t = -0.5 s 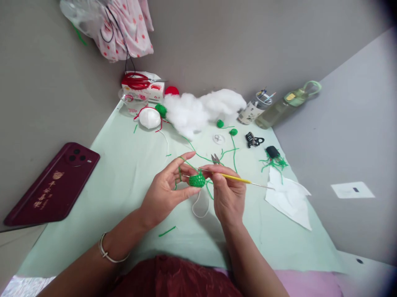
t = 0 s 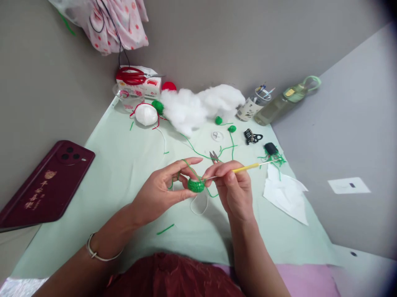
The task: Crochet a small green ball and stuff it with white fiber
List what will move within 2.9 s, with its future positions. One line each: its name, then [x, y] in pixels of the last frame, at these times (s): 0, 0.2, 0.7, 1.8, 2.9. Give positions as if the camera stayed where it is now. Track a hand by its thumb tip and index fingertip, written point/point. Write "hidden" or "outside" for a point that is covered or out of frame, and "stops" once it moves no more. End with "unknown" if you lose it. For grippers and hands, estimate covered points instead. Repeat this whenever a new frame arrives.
small green crocheted ball: [196, 186] [195, 186] [194, 181] [195, 184] [191, 175]
yellow-handled crochet hook: [243, 168] [246, 170] [237, 175] [233, 167] [221, 213]
left hand: [199, 191]/[202, 163] [197, 191]/[203, 163] [198, 189]/[195, 154] [197, 189]/[198, 155] [198, 180]/[190, 152]
right hand: [230, 171]/[217, 177] [228, 174]/[215, 180] [215, 173]/[207, 172] [221, 168]/[211, 173] [201, 185]/[190, 179]

